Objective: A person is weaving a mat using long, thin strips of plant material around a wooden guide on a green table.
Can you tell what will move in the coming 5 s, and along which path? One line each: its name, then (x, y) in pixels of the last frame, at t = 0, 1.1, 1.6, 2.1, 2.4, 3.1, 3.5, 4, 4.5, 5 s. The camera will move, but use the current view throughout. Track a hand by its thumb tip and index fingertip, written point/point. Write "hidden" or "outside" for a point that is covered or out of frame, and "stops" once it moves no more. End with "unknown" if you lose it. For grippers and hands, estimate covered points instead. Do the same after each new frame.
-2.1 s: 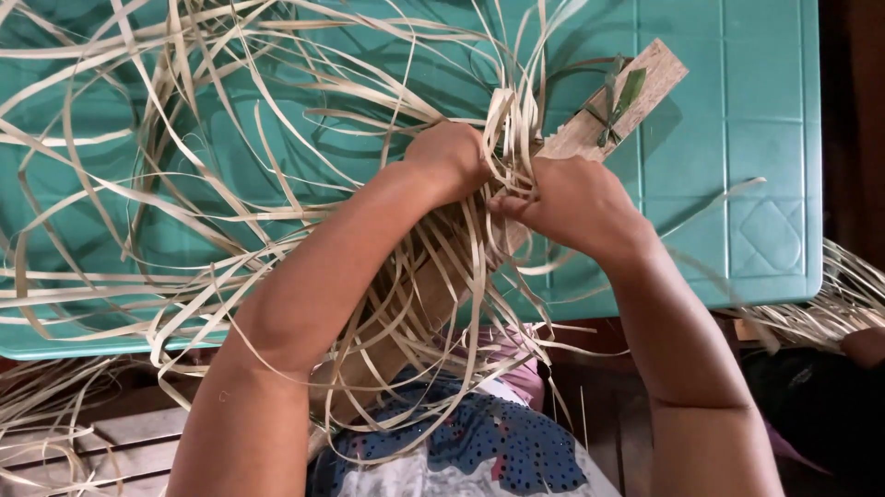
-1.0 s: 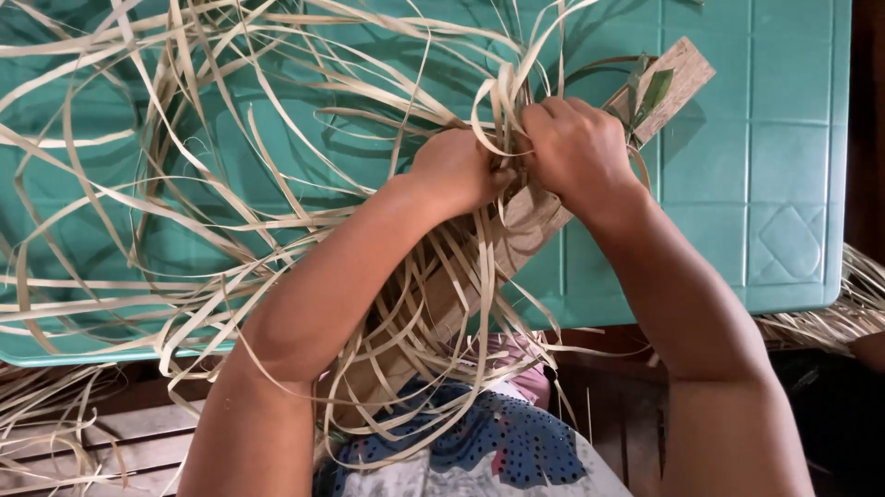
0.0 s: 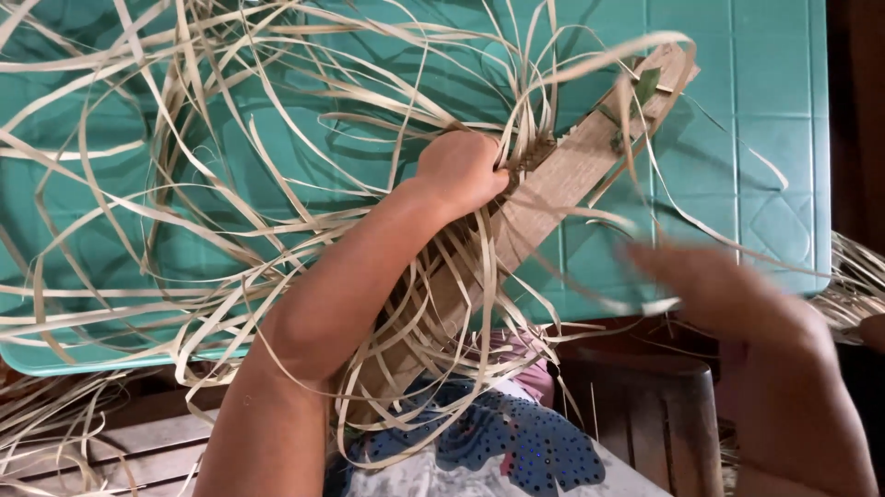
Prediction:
bunch of partly woven pale plant strips: (467, 218) (468, 217) (467, 218) (471, 215) (471, 215) (466, 207) (469, 196) (477, 201) (479, 200) (499, 199)
left hand: (494, 171)/(474, 176) (497, 164)/(485, 171) (500, 164)/(473, 173) (509, 167)/(480, 182) (508, 172)/(481, 179) (489, 150)/(470, 166) (461, 152)/(463, 152) (484, 133)/(497, 139) (464, 113)/(464, 130) (460, 184)/(472, 180)
right hand: (655, 258)/(631, 243) (519, 135)/(530, 135) (517, 135)/(524, 137) (543, 197)/(550, 155) (554, 314)/(559, 295) (622, 219)/(619, 188) (527, 156)/(519, 152) (522, 158)/(530, 158) (541, 151)/(517, 154) (521, 164)/(532, 160)

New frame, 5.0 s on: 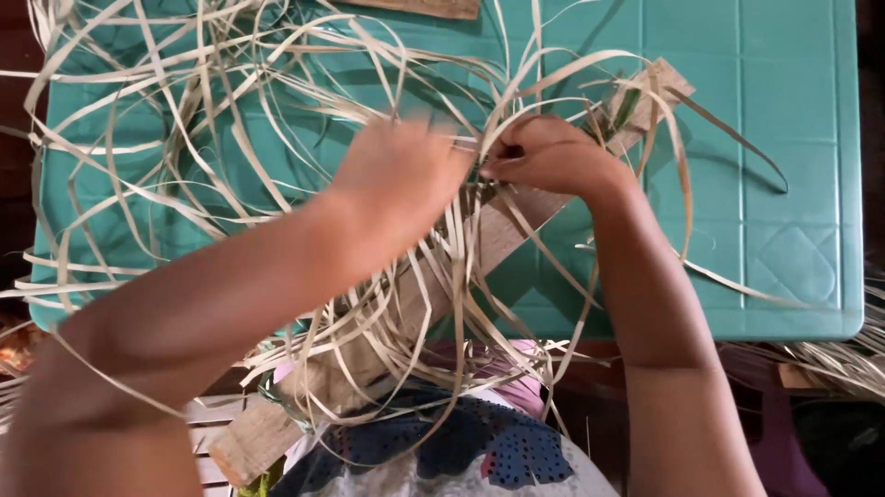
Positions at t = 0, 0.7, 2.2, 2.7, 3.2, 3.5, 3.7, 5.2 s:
bunch of partly woven pale plant strips: (459, 207) (459, 212) (431, 210) (430, 213) (427, 211) (436, 207) (431, 207) (446, 215)
left hand: (414, 189)/(424, 185) (373, 166)/(444, 271) (376, 141)/(355, 18) (374, 187)/(390, 125) (219, 127)/(182, 120) (272, 86)/(243, 160) (276, 57)/(300, 160) (440, 176)/(450, 182)
right hand: (484, 175)/(502, 174) (495, 157)/(473, 121) (512, 133)/(509, 137) (485, 149)/(484, 154) (538, 55)/(540, 74) (589, 164)/(610, 169) (595, 173)/(602, 175) (472, 158)/(478, 153)

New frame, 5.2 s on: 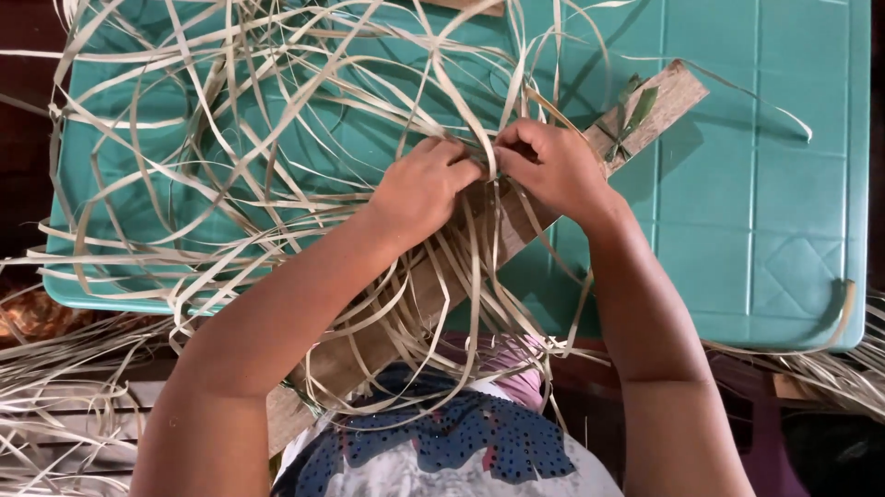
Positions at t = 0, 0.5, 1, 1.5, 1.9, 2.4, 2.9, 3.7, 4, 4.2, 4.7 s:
left hand: (460, 168)/(469, 175) (474, 165)/(473, 171) (491, 185)/(482, 178) (486, 156)/(486, 155) (450, 133)/(453, 137) (360, 108)/(361, 127) (496, 163)/(488, 157) (470, 171)/(468, 175) (471, 177)/(466, 180) (470, 176)/(464, 182) (462, 172)/(462, 184)
right hand: (493, 151)/(499, 147) (505, 158)/(506, 149) (512, 157)/(509, 151) (491, 172)/(484, 156) (446, 264)/(426, 232) (578, 263)/(557, 294) (539, 164)/(526, 157) (521, 175)/(507, 172) (508, 161)/(504, 161) (492, 156)/(491, 154) (476, 158)/(491, 152)

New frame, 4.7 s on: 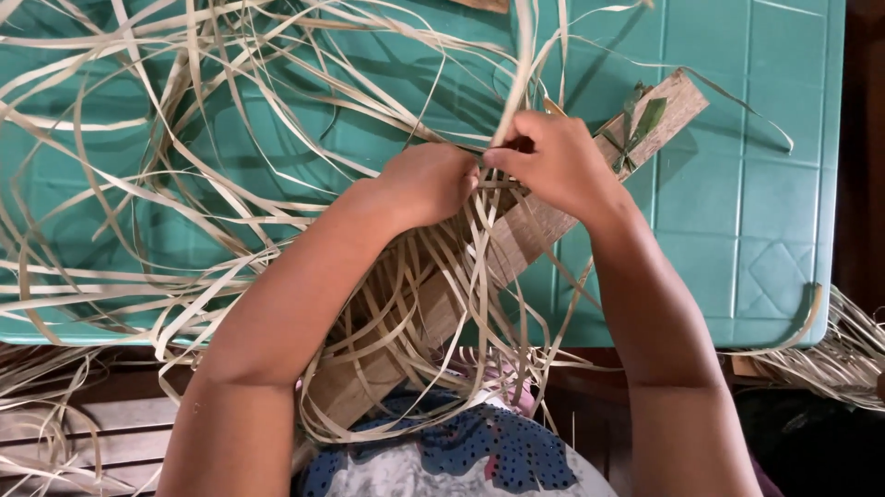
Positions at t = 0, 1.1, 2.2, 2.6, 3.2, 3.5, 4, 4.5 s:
left hand: (467, 181)/(465, 192) (478, 180)/(457, 189) (484, 188)/(470, 189) (477, 181)/(460, 188) (484, 184)/(477, 190) (489, 178)/(470, 198) (488, 186)/(467, 190) (503, 176)/(469, 191)
right hand: (487, 170)/(500, 163) (493, 200)/(504, 195) (503, 167)/(494, 153) (604, 20)/(596, 30) (504, 168)/(515, 176) (499, 187)/(506, 179) (510, 207)/(506, 195) (498, 221)/(523, 195)

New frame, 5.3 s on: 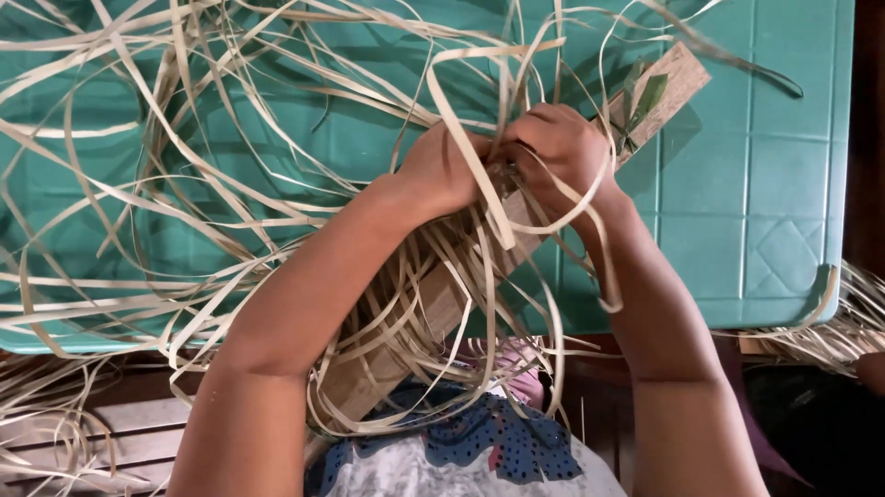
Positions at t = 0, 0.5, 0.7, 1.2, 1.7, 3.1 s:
left hand: (492, 168)/(463, 178) (493, 166)/(474, 175) (494, 164)/(482, 170) (499, 163)/(474, 172) (503, 165)/(486, 171) (505, 165)/(483, 172)
right hand: (503, 148)/(505, 149) (521, 128)/(527, 133) (513, 143)/(517, 151) (502, 188)/(509, 175) (550, 174)/(554, 165) (562, 182)/(550, 178)

